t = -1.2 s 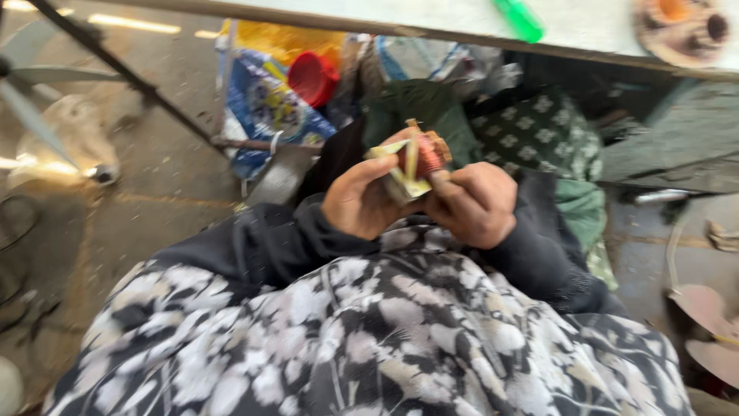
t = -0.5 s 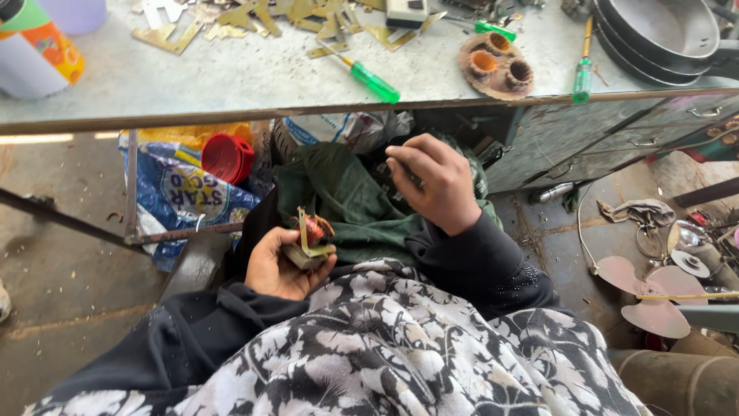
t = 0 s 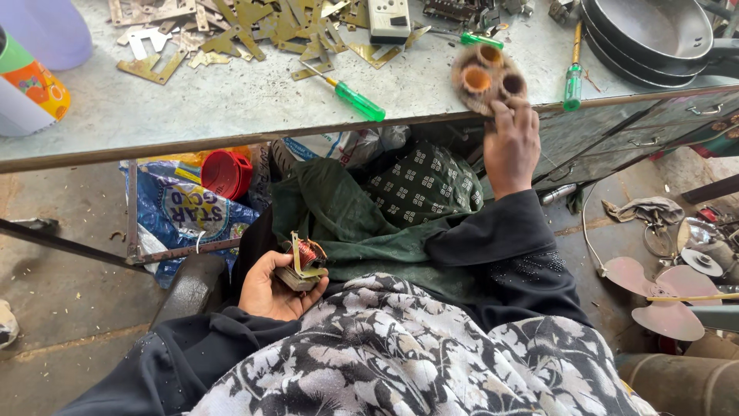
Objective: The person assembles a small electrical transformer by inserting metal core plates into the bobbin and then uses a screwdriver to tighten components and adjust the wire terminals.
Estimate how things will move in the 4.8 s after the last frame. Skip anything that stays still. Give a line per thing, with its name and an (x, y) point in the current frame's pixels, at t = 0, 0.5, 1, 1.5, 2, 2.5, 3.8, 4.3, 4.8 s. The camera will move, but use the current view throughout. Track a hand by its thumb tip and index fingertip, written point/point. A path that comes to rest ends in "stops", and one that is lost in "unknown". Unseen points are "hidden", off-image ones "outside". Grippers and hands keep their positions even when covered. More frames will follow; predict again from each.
small transformer with copper coil: (303, 262) (304, 266) (301, 263) (289, 268) (282, 275) (279, 273) (259, 267) (271, 263) (281, 260)
round brass plate with three small cups: (490, 79) (599, 55) (575, 153) (501, 191) (483, 197) (507, 225) hidden hidden hidden
grey wooden cabinet door: (563, 142) (563, 142) (563, 142) (563, 142) (565, 142) (574, 144) (599, 177) stops
left hand: (287, 255)/(308, 252) (287, 257)/(310, 256) (285, 256)/(306, 252) (272, 261)/(299, 259) (266, 267)/(294, 266) (263, 263)/(290, 262) (242, 259)/(276, 255) unknown
right hand: (492, 125)/(497, 103) (602, 101)/(625, 105) (603, 134)/(601, 123) (504, 164)/(510, 160) (490, 169)/(494, 169) (511, 195)/(516, 192) (482, 181)/(483, 178) (479, 151)/(480, 150) (529, 176)/(534, 168)

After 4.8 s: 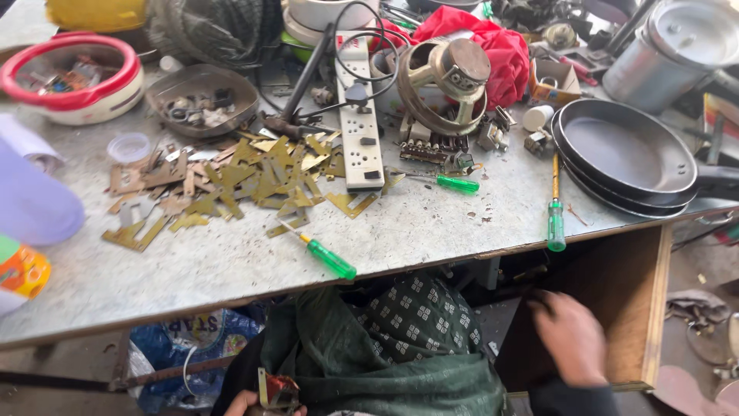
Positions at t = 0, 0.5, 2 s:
small transformer with copper coil: (277, 404) (288, 396) outside
grey wooden cabinet door: (606, 306) (561, 299) (443, 386)
right hand: (538, 302)/(541, 292) (596, 295)/(611, 301) outside

